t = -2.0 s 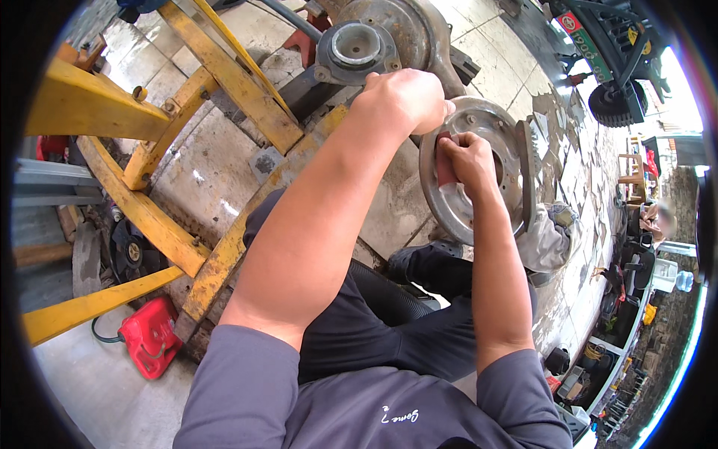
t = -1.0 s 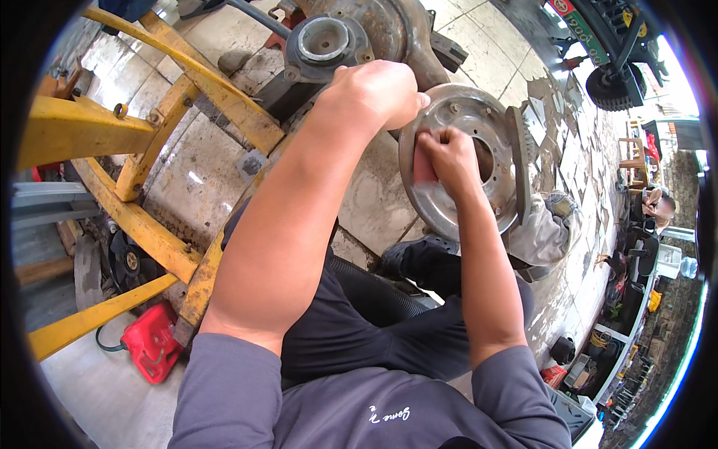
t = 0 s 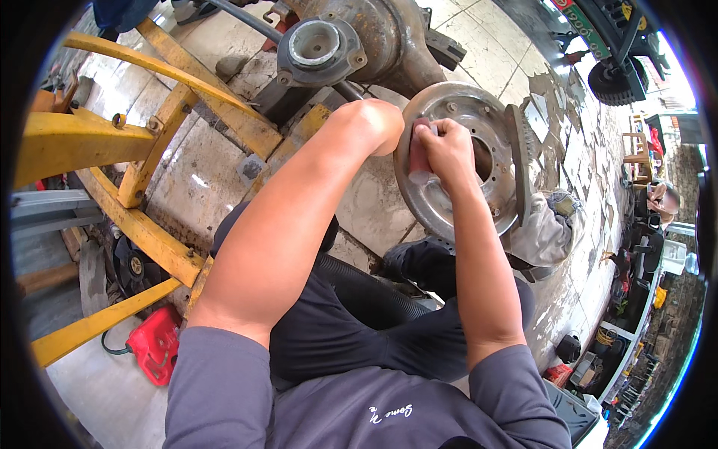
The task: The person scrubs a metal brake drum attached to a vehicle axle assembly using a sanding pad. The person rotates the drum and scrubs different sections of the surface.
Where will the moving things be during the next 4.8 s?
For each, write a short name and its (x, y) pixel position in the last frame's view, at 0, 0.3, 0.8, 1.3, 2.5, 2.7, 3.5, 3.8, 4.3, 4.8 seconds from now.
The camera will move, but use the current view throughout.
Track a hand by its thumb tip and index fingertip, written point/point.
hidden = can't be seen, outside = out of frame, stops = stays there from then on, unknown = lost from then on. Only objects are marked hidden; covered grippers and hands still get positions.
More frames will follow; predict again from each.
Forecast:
red and white sandpaper sheet: (418, 154) (420, 157) (417, 160) (437, 183) (439, 173) (445, 195) (442, 181) (449, 193) (433, 171) (439, 199)
right hand: (418, 128)/(427, 132) (416, 135)/(424, 139) (414, 140)/(419, 144) (420, 162)/(426, 160) (426, 159)/(425, 154) (429, 177)/(428, 172) (429, 165)/(425, 159) (430, 174)/(431, 169) (423, 146)/(424, 143) (428, 181)/(427, 174)

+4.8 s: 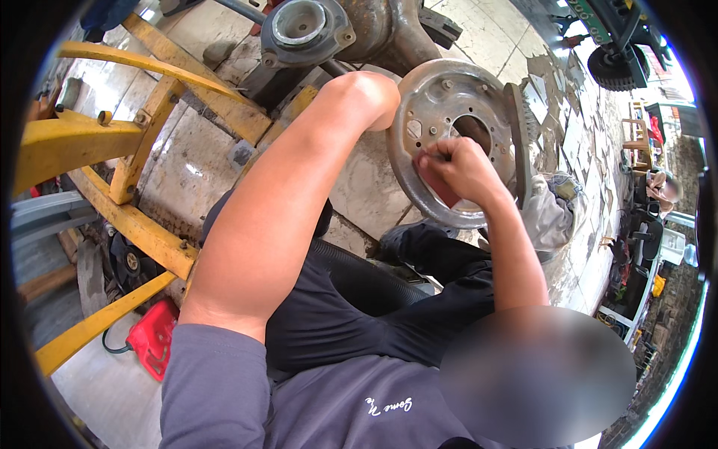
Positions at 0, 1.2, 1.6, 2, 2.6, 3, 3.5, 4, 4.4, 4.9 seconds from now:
red and white sandpaper sheet: (438, 181) (448, 187) (445, 178) (443, 169) (443, 194) (433, 185) (441, 168) (438, 162) (428, 115) (422, 129)
right hand: (426, 162)/(425, 154) (436, 168)/(433, 158) (435, 158)/(433, 150) (436, 148)/(435, 139) (431, 177)/(429, 169) (428, 174)/(425, 169) (436, 144)/(431, 138) (431, 146)/(429, 139) (435, 91)/(438, 93) (421, 107)/(423, 109)

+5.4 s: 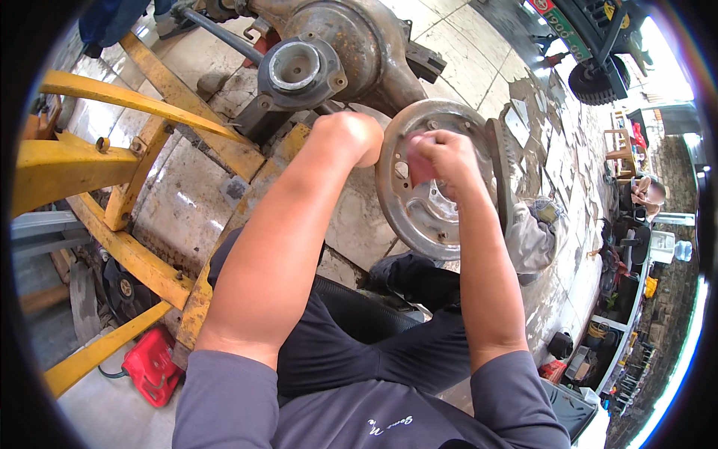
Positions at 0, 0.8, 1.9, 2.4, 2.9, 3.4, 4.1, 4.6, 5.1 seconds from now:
red and white sandpaper sheet: (418, 164) (419, 162) (422, 165) (414, 193) (477, 234) stops
wooden-handled wire brush: (501, 172) (501, 172) (501, 172) (501, 172) (501, 172) (516, 160) (441, 176) (456, 161) (415, 181)
left hand: (349, 151)/(368, 150) (353, 152)/(373, 150) (356, 151)/(372, 149) (349, 148)/(364, 148) (351, 144)/(364, 144) (347, 143)/(372, 138) stops
right hand: (415, 139)/(418, 143) (418, 139)/(419, 143) (412, 146)/(413, 148) (402, 168)/(405, 164) (469, 213)/(475, 201) (517, 195)/(527, 174) (443, 221)/(455, 183) (448, 201)/(465, 169) (417, 224)/(431, 187)

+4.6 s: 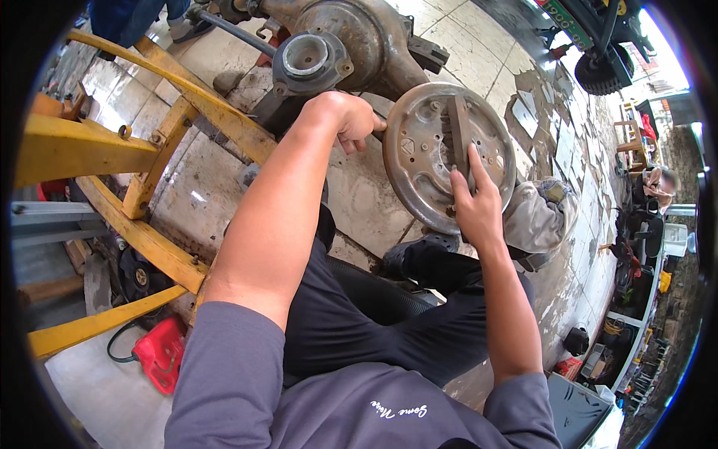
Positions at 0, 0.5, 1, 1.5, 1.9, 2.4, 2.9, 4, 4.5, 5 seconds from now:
red and white sandpaper sheet: (479, 205) (479, 205) (479, 205) (479, 205) (479, 205) (473, 202) (453, 167) (411, 157) (415, 169) (408, 152)
wooden-handled wire brush: (458, 137) (419, 156) (441, 121) (500, 119) (497, 149) (500, 159) stops
left hand: (361, 128)/(383, 122) (362, 128)/(382, 126) (363, 128)/(383, 126) (357, 126)/(381, 122) (353, 128)/(376, 124) (344, 132)/(371, 125) (350, 131)/(371, 125) (364, 129)/(376, 130) (351, 124)/(375, 126) (354, 122)/(373, 123)
right hand: (453, 175)/(468, 146) (424, 199)/(436, 163) (440, 152)/(453, 122) (508, 153)/(516, 122) (505, 184)/(516, 156) (484, 203)/(486, 190) (444, 188)/(453, 162) (422, 187)/(416, 161) (426, 198)/(418, 174) (416, 183)/(408, 160)

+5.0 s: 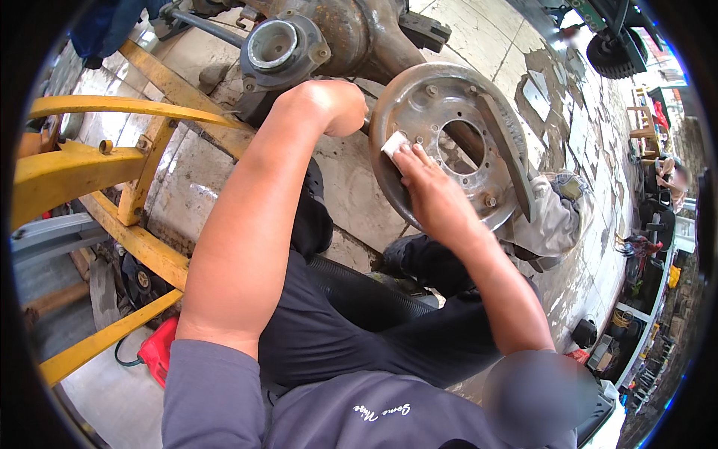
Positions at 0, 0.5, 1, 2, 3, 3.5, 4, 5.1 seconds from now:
red and white sandpaper sheet: (396, 147) (410, 159) (405, 144) (405, 155) (415, 159) (409, 155) (405, 143) (410, 155)
left hand: (333, 115)/(358, 113) (336, 114)/(356, 109) (339, 113)/(356, 108) (353, 121)/(353, 112) (347, 118)/(353, 111) (357, 124)/(361, 114) (340, 124)/(367, 116) (330, 130)/(357, 115)
right hand: (408, 181)/(398, 155) (405, 196)/(414, 154) (399, 197)/(408, 156) (435, 194)/(403, 160) (426, 196)/(405, 161) (427, 199)/(405, 165) (422, 188)/(399, 153) (417, 192)/(400, 160)

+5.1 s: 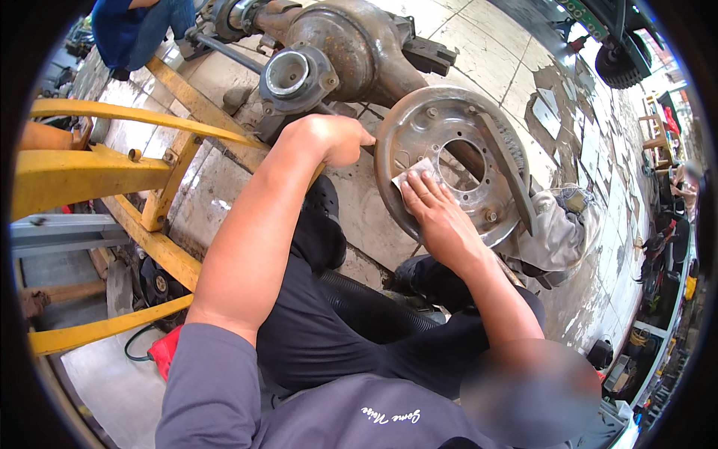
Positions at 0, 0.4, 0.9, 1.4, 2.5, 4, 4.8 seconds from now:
red and white sandpaper sheet: (414, 174) (416, 164) (419, 169) (440, 169) (424, 173) (439, 177) (422, 139)
left hand: (341, 151)/(367, 137) (344, 150)/(375, 138) (348, 152)/(376, 139) (352, 150)/(371, 138) (354, 153)/(369, 143) (362, 152)/(364, 138) (370, 154)/(372, 137)
right hand: (422, 209)/(406, 179) (427, 206)/(410, 174) (427, 207)/(415, 174) (450, 205)/(439, 171) (425, 215)/(414, 183) (435, 208)/(441, 183) (428, 162)/(423, 144)

